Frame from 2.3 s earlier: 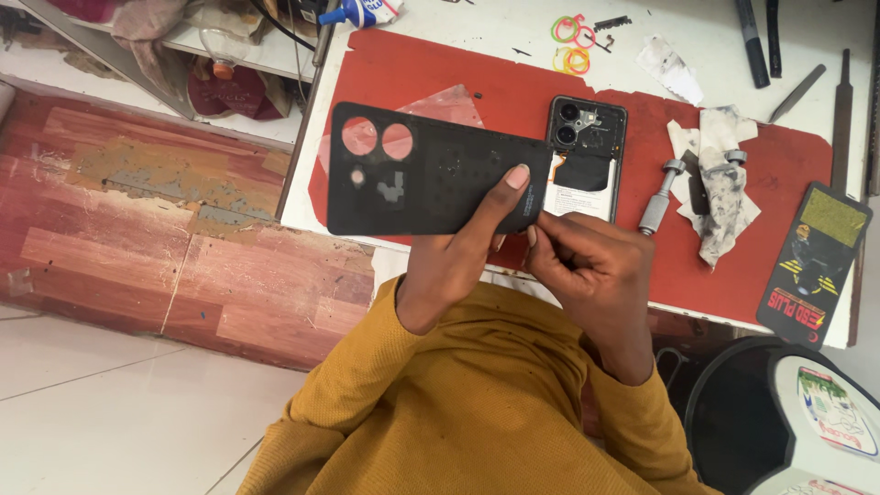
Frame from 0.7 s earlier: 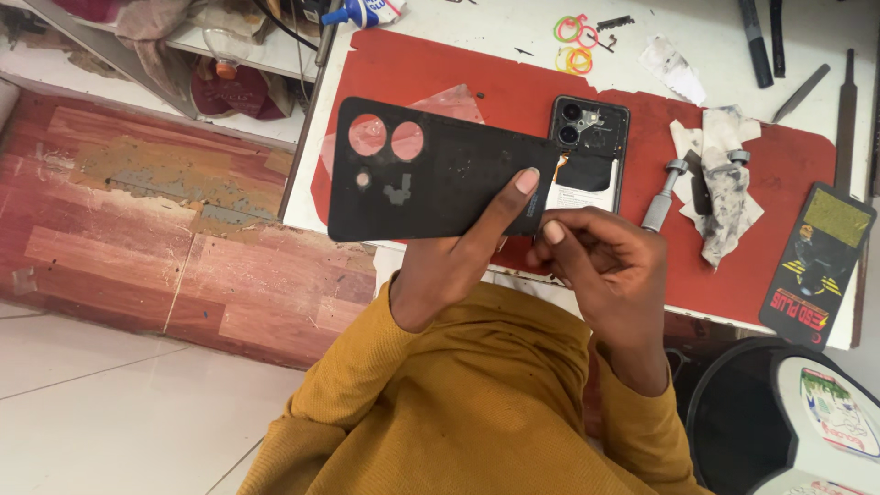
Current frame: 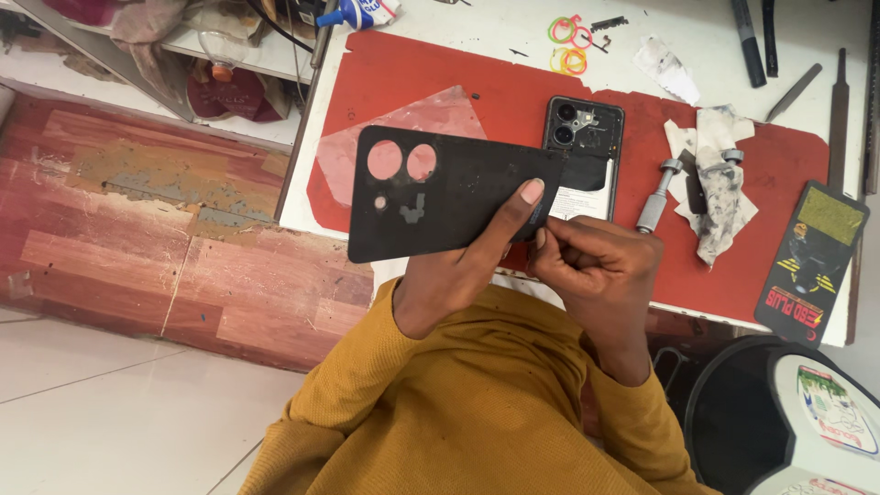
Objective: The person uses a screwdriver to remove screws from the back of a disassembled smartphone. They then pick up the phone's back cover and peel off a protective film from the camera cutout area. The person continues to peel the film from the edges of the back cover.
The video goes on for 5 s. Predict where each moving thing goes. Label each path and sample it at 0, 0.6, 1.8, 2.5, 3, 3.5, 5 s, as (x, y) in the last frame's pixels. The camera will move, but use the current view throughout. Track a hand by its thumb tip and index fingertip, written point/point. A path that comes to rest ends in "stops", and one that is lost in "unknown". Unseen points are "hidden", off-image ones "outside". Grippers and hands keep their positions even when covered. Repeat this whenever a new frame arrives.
black phone back cover: (455, 193) (433, 166) (437, 169) (451, 169) (442, 169) (455, 192) (434, 177)
left hand: (524, 214)/(542, 183) (521, 183)/(515, 214) (518, 187)/(517, 214) (526, 189)/(530, 212) (525, 187)/(521, 214) (527, 212)/(541, 196) (523, 211)/(527, 197)
right hand: (541, 231)/(541, 222) (548, 233)/(534, 223) (539, 244)/(531, 228) (544, 237)/(542, 224) (551, 238)/(537, 231) (544, 239)/(542, 226) (546, 256)/(538, 263)

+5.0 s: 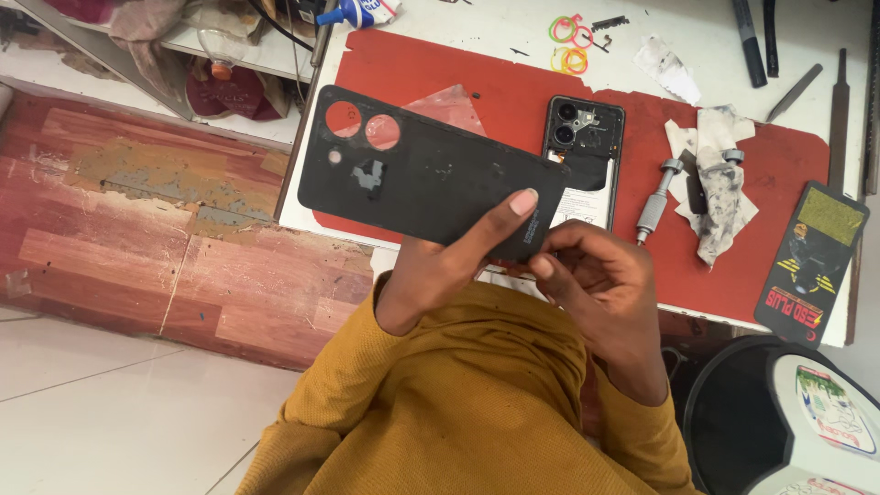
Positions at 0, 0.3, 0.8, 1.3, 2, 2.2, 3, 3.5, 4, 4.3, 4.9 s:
black phone back cover: (433, 176) (439, 182) (452, 191) (531, 267) (527, 259) stops
left hand: (522, 210)/(527, 196) (531, 216)/(533, 216) (539, 249)/(537, 226) (563, 288)/(556, 238) (537, 217)/(539, 217) (538, 219)/(542, 216) (531, 214)/(537, 216) (535, 225)/(535, 226) (535, 218)/(536, 221) (538, 225)/(526, 244) (529, 222)/(531, 220)
right hand: (546, 255)/(538, 262) (538, 259)/(536, 254) (592, 224)/(582, 236) (583, 219)/(562, 204) (570, 219)/(562, 207) (577, 225)/(571, 207) (582, 217)/(563, 213) (571, 229)/(566, 212) (576, 218)/(564, 210) (573, 226)/(567, 212) (567, 219)/(556, 208)

